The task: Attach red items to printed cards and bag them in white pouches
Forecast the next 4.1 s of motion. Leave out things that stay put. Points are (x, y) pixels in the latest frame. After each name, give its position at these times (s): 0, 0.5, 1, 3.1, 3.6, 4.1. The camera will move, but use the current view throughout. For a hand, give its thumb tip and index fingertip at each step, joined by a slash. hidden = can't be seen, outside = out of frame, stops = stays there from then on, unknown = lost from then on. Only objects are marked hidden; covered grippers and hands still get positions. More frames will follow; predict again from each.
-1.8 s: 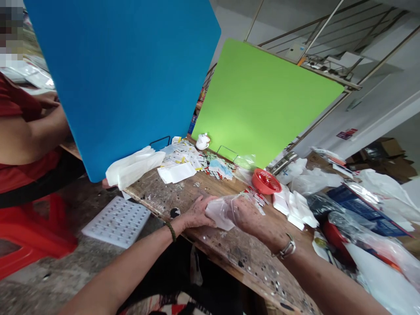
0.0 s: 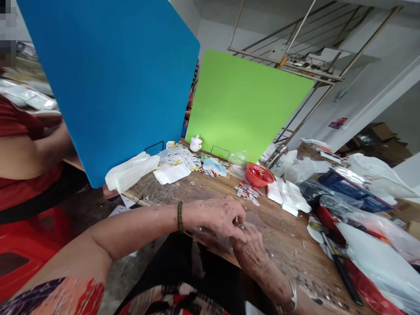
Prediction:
clear plastic bag of white pouches: (220, 234) (241, 234) (236, 230) (215, 199) (211, 201) (218, 195)
right hand: (238, 235)/(228, 231) (248, 253)/(237, 250) (243, 247)/(236, 239) (233, 190)/(231, 195) unknown

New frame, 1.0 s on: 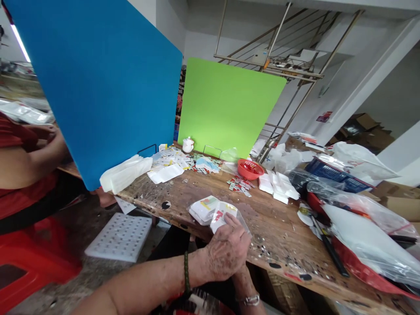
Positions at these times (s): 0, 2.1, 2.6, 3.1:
clear plastic bag of white pouches: (224, 216) (203, 189) (202, 195) (207, 187)
right hand: (230, 230)/(225, 225) (219, 180)/(218, 185) unknown

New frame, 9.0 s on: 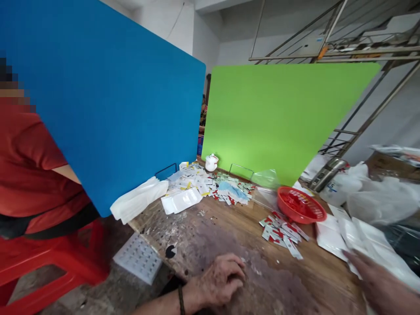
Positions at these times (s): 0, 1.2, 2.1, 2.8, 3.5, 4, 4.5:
left hand: (239, 284)/(246, 284) (225, 175)/(228, 176) (195, 190)/(202, 178) (204, 184)/(206, 182) (193, 183)/(193, 181) (195, 190)/(201, 184) (197, 185)/(202, 177)
right hand: (329, 268)/(317, 252) (210, 242)/(209, 230) (209, 241)/(209, 231) (209, 242)/(210, 231) (209, 242)/(209, 231) (211, 242)/(209, 231) (210, 241)/(210, 228)

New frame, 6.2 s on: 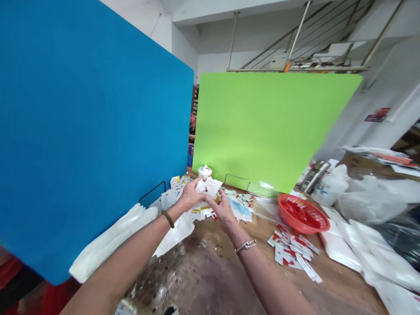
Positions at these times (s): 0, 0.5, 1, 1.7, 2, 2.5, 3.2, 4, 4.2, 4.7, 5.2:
bunch of printed cards: (209, 188) (219, 208) (221, 226) (227, 242) (228, 241) (243, 229) (271, 285) (293, 295) (268, 270) (219, 264) (198, 241)
small white pouch: hidden hidden hidden hidden hidden hidden hidden (325, 314) (324, 304) hidden hidden
left hand: (207, 196)/(207, 183) (206, 209)/(204, 195) (220, 206)/(216, 201) (180, 218)/(183, 212) unknown

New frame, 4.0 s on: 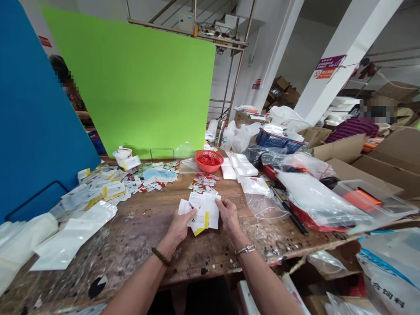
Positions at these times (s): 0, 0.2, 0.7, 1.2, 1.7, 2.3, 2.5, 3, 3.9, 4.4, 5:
bunch of printed cards: (196, 213) (181, 208) (135, 226) (115, 221) (146, 218) (180, 216) (190, 209) (189, 210) (191, 211) (191, 212) (196, 210)
white card with yellow strip: (131, 163) (131, 163) (131, 163) (131, 163) (178, 164) (220, 199) (220, 200) (223, 199) (229, 197) stops
left hand: (200, 209)/(195, 205) (185, 204)/(181, 200) (140, 220)/(138, 211) (119, 218)/(111, 209) unknown
right hand: (216, 198)/(217, 203) (216, 197)/(217, 200) (145, 200)/(148, 200) unknown

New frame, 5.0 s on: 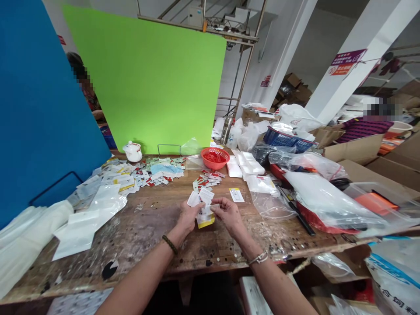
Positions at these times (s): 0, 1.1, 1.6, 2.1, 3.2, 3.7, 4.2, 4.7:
bunch of printed cards: (201, 205) (197, 201) (195, 203) (185, 196) (185, 196) (189, 197) (196, 204) (197, 201)
white card with yellow strip: hidden (202, 211) (200, 212) (207, 206) stops
left hand: (207, 203)/(202, 198) (201, 199)/(196, 196) (199, 198)/(194, 195) (193, 196)/(188, 194) (194, 195)/(188, 195) (197, 198)/(192, 196) (205, 205)/(202, 200) (203, 202)/(199, 199)
right hand: (212, 206)/(211, 203) (227, 194)/(229, 193) (216, 194)/(216, 198) (214, 203)/(214, 208) (209, 186)/(207, 188) (208, 197)/(208, 197) (200, 195)/(200, 188) (227, 188)/(229, 193)

